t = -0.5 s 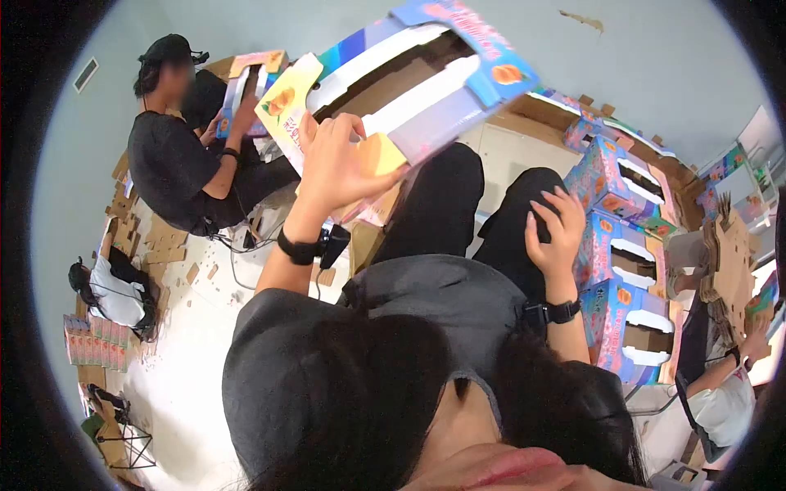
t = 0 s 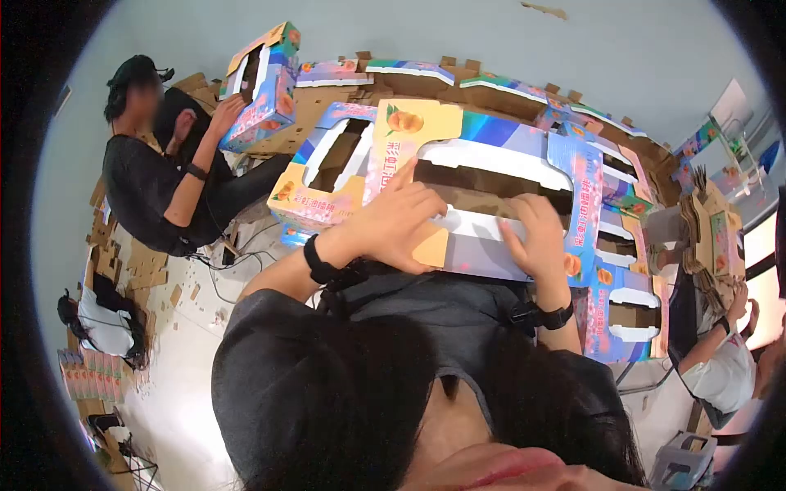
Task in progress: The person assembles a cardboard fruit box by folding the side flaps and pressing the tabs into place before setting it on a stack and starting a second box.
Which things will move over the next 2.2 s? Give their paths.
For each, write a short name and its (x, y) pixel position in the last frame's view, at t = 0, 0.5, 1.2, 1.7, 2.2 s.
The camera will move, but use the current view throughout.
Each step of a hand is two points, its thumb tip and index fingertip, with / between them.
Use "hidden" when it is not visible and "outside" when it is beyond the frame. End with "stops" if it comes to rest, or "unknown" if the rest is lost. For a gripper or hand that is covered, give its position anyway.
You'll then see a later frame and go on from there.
colorful cardboard peach box: (485, 190) (479, 191) (479, 147) (470, 166) (472, 182)
left hand: (430, 262)/(442, 211) (480, 314)/(522, 271) (478, 266)/(486, 235) (436, 246)/(481, 213) (408, 245)/(486, 222)
right hand: (500, 221)/(512, 211) (492, 220)/(510, 224) (503, 192)/(513, 207) (485, 209)/(494, 200) (494, 221)/(497, 213)

